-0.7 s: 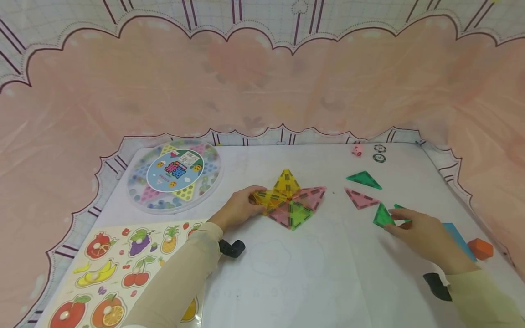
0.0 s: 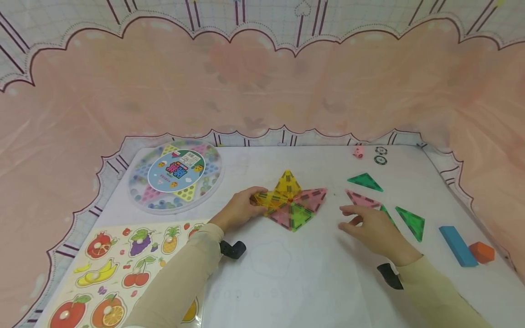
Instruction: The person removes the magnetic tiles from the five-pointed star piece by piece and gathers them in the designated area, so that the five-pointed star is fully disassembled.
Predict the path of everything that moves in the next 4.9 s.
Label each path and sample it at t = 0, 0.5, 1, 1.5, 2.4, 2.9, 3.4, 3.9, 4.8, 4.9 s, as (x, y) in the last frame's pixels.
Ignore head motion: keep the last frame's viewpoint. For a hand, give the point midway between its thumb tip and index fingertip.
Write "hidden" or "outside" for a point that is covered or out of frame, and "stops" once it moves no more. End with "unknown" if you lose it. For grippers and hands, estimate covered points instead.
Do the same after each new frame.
left hand: (262, 200) (262, 200) (262, 200) (262, 200) (273, 202) (284, 203) (287, 203) (291, 205) stops
right hand: (334, 218) (319, 203) (317, 195) (314, 194) (313, 194) (313, 195) (313, 195) (313, 194) (314, 200) (314, 201)

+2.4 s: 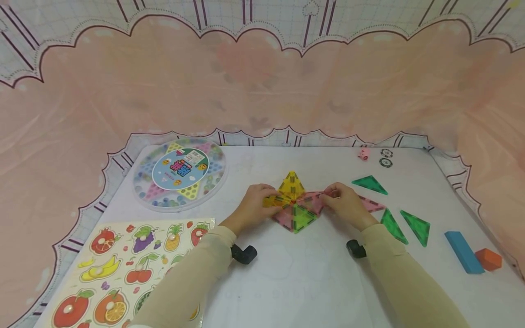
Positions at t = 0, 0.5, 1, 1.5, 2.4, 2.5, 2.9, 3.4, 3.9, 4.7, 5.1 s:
pink triangular magnetic tile: (313, 203) (313, 203) (313, 203) (314, 204) (314, 204) (314, 204) (317, 206) (328, 208) (348, 199) (338, 173) (335, 177)
left hand: (276, 202) (287, 203) (290, 203) (294, 206) stops
right hand: (316, 196) (317, 196) (317, 196) (317, 196) (317, 201) (317, 202) (320, 205) (333, 206) (351, 194) (341, 164) (335, 167)

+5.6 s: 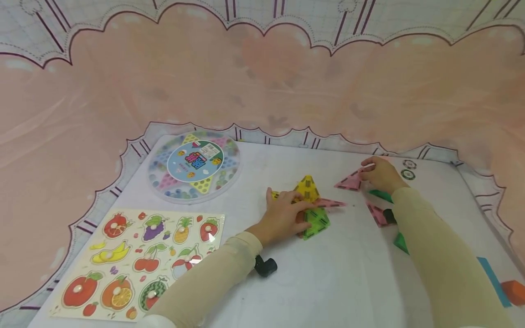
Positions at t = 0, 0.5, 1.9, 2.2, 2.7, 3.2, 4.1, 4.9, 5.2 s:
right hand: (354, 170) (349, 174) (352, 181) (352, 182) (338, 199) (327, 209) (322, 209) (325, 204) (323, 205)

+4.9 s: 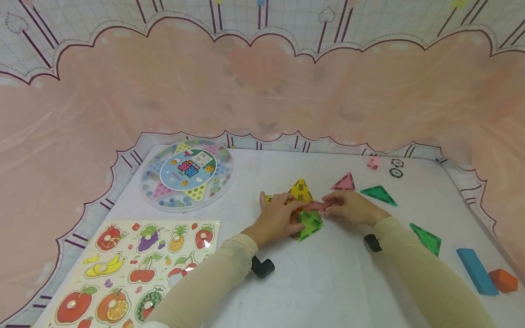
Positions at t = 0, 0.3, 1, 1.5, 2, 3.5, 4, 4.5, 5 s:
pink triangular magnetic tile: (316, 207) (317, 206) (318, 206) (323, 209) (330, 204) (326, 176) stops
right hand: (317, 205) (315, 206) (314, 209) (320, 210) (331, 200) (326, 171) (326, 163) (329, 163) (330, 166)

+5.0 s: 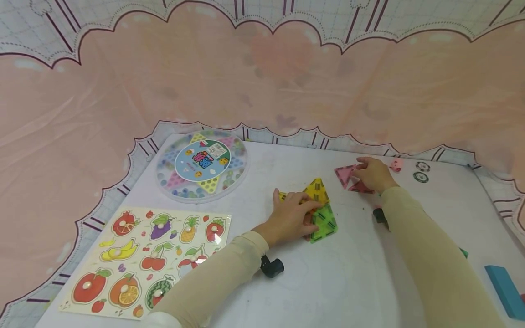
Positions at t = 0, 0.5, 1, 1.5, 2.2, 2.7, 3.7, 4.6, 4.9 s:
right hand: (349, 166) (350, 171) (348, 187) (335, 202) (312, 208) (308, 209) stops

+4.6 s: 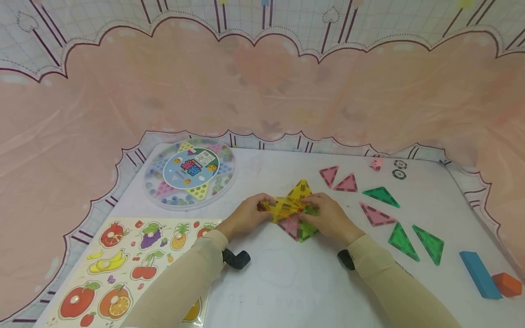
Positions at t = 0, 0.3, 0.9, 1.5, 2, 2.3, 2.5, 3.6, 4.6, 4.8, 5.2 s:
yellow triangular magnetic tile: (280, 210) (280, 209) (280, 209) (279, 209) (278, 209) (277, 210) (277, 210) (273, 213) (241, 213) (242, 212) (241, 209)
left hand: (268, 209) (269, 209) (269, 208) (269, 207) (270, 207) (270, 207) (270, 206) (266, 211) (236, 198) stops
right hand: (294, 209) (294, 208) (290, 208) (287, 213) (285, 214) stops

